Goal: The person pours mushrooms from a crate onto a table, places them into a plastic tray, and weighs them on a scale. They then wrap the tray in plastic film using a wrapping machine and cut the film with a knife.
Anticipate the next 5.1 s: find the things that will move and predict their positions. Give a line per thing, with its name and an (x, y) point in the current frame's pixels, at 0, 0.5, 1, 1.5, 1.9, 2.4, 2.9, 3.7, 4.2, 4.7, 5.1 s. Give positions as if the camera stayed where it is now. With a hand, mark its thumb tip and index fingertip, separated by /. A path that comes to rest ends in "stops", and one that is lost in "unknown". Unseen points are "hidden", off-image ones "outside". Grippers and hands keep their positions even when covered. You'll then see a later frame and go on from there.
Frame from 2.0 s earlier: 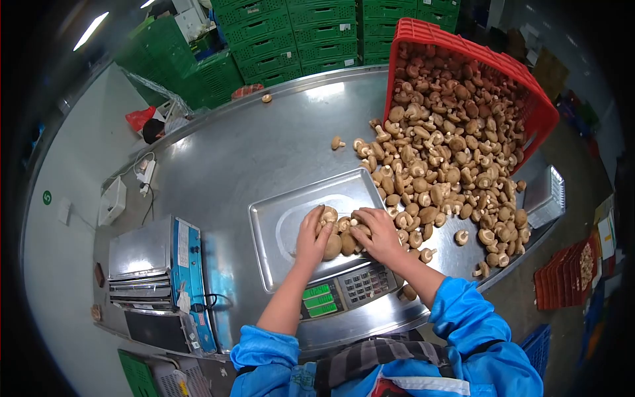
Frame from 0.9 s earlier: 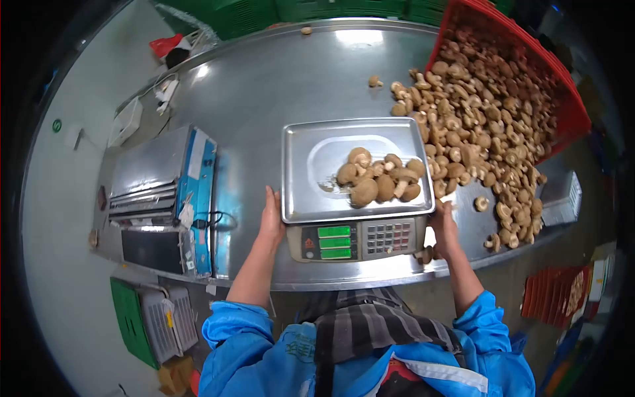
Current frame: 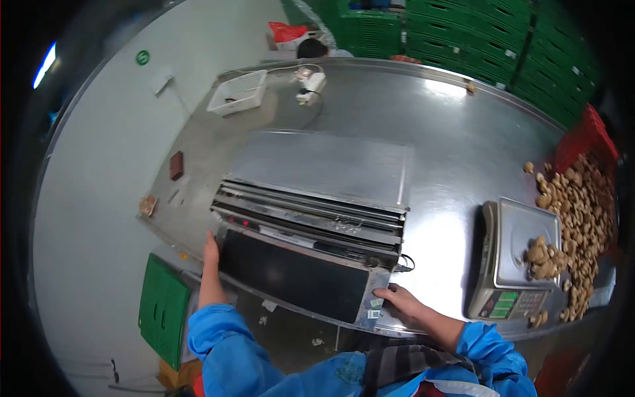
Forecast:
clear plastic tray of mushrooms: (545, 259) (545, 259) (545, 259) (523, 261) (525, 258) (366, 171) (323, 163) (318, 164) (312, 160) stops
steel film wrapping machine: (310, 220) (325, 218) (328, 212) stops
large brown mushroom: (536, 271) (536, 271) (536, 271) (536, 271) (536, 271) (536, 271) (317, 189) (311, 155) (300, 147) stops
left hand: (208, 231)/(209, 240) (217, 231)/(224, 238) (344, 187)/(352, 180) (515, 250)/(514, 238) (522, 242)/(517, 232) (326, 152)/(327, 144) (287, 190)/(275, 164) (299, 142)/(306, 136) (234, 171)/(234, 175) (247, 174)/(251, 170) (249, 193)/(242, 194)
right hand: (375, 291)/(376, 291) (387, 298)/(392, 298) (550, 284)/(542, 284) (551, 280)/(550, 276) (551, 277)/(549, 273) (412, 191)/(416, 184) (352, 178)/(363, 165) (318, 149)/(326, 139) (377, 212)/(387, 203) (356, 192)/(364, 181) (380, 226)/(388, 235)

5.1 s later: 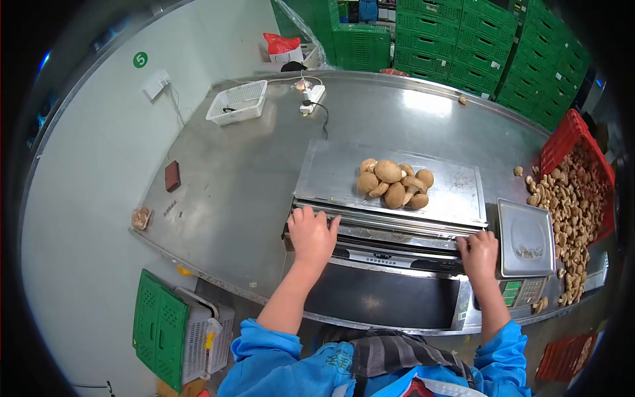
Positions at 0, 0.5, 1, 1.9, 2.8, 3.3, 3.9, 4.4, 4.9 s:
clear plastic tray of mushrooms: (395, 185) (395, 185) (396, 185) (382, 282) (355, 276) (371, 280) stops
clear plastic film: (392, 226) (399, 225) (396, 170) (383, 270) (356, 259) (370, 271) (371, 266) stops
left hand: (335, 219)/(322, 221) (319, 198)/(320, 207) (361, 159)/(356, 157) (330, 285)/(325, 293) (310, 271)/(305, 277) (318, 274)/(315, 275) (284, 242)/(286, 249) (287, 225)/(277, 215) (289, 182)/(280, 177)
right hand: (463, 240)/(469, 246) (473, 233)/(470, 241) (432, 169)/(430, 169) (426, 279)/(426, 292) (397, 272)/(399, 291) (416, 285)/(417, 295) (432, 282)/(431, 281) (489, 234)/(498, 218) (466, 215)/(469, 196)

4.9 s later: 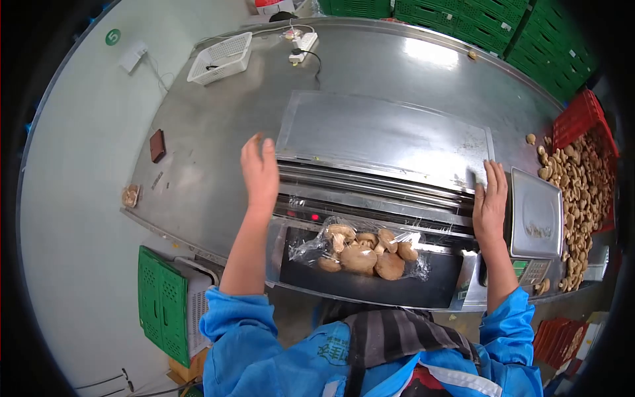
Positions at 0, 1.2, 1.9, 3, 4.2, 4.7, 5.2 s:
clear plastic tray of mushrooms: (365, 252) (365, 252) (365, 252) (355, 247) (352, 261) (341, 274) (339, 275)
clear plastic film: (362, 243) (362, 243) (362, 243) (358, 227) (364, 242) (356, 263) (353, 266)
left hand: (267, 144)/(259, 137) (259, 151)/(256, 144) (230, 161)/(223, 144) (311, 235)/(304, 236) (303, 252)/(289, 234) (306, 239)/(290, 233) (305, 239)/(289, 234)
right hand: (480, 187)/(485, 164) (469, 194)/(473, 172) (539, 222)/(555, 201) (403, 257)/(410, 254) (413, 286)/(416, 282) (467, 255)/(468, 245) (481, 195)/(486, 176)

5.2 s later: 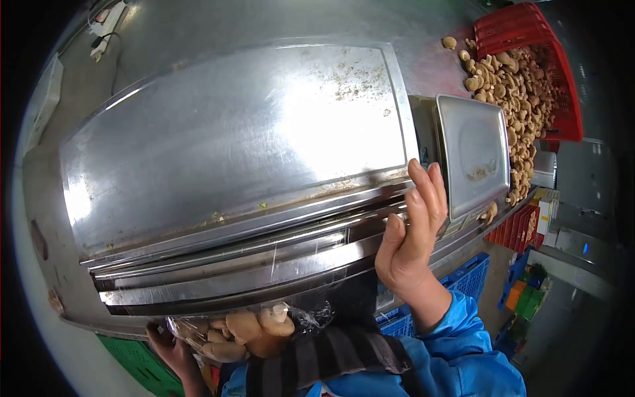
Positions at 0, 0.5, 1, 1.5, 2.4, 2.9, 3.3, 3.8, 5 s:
clear plastic tray of mushrooms: (234, 332) (235, 321) (240, 314) (246, 302) (237, 337) (201, 304) (186, 326) (189, 317) (233, 321)
clear plastic film: (243, 313) (237, 295) (232, 298) (236, 286) (239, 328) (213, 293) (200, 317) (212, 303) (225, 306)
left hand: (174, 326)/(160, 316) (182, 331)/(160, 316) (183, 335)/(163, 323) (187, 340)/(170, 336) (174, 338)/(157, 325) (169, 345)/(141, 326) (172, 352)/(151, 334) (161, 351)/(159, 318) (299, 364)/(285, 356)
right hand: (398, 211)/(409, 182) (337, 326)/(341, 298) (313, 325)/(319, 315) (339, 323)/(337, 313) (323, 352)/(334, 335) (399, 369)/(397, 364) (362, 328)/(358, 327) (374, 319)/(371, 318) (271, 308)/(273, 304)

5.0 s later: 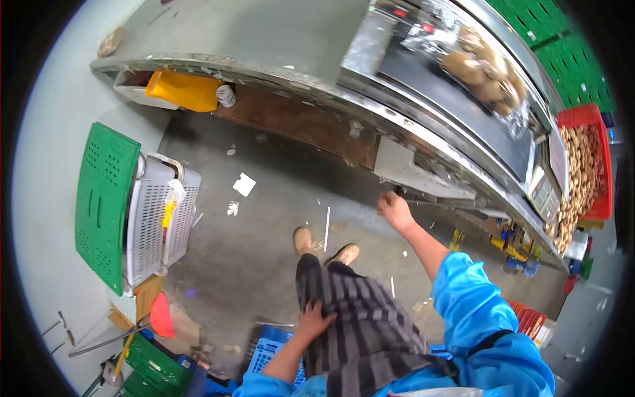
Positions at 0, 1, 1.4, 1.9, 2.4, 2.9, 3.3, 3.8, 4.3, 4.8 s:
clear plastic tray of mushrooms: (483, 71) (483, 71) (483, 71) (489, 75) (479, 81) (481, 82) (481, 83) (487, 78) (472, 87) (486, 79)
clear plastic film: (481, 62) (481, 62) (481, 62) (492, 73) (478, 76) (480, 78) (481, 81) (487, 79) (473, 85) (485, 78)
long knife: hidden (376, 222) (538, 192) (581, 130) (568, 119) (569, 111) (564, 121) (563, 134) (564, 129) (568, 120)
left hand: (334, 315)/(316, 298) (251, 233)/(251, 236) (443, 41)/(425, 23) (434, 30)/(431, 31) (411, 33)/(410, 33) (414, 34)/(409, 34) (413, 37)/(407, 36) (422, 33)/(417, 34) (403, 38)/(397, 41) (418, 33)/(412, 34)
right hand: (380, 199)/(381, 201) (386, 255)/(391, 242) (536, 233)/(538, 218) (592, 144)/(586, 135) (579, 129)/(572, 116) (582, 117)/(574, 110) (577, 130)/(570, 117) (576, 147)/(569, 127) (574, 139)/(569, 125) (581, 127)/(572, 113)

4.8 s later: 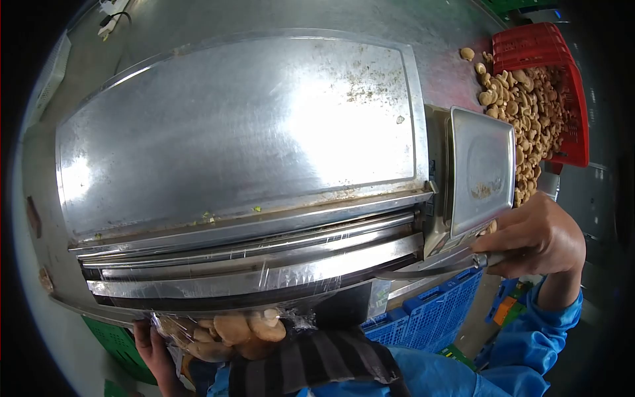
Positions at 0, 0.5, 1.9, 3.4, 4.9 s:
long knife: (456, 266) (456, 274) (418, 297) (483, 319) (472, 280)
right hand: (497, 270)/(482, 244) (495, 282)/(485, 259) (441, 317)/(444, 297) (438, 285)/(435, 294) (484, 302)/(491, 280)

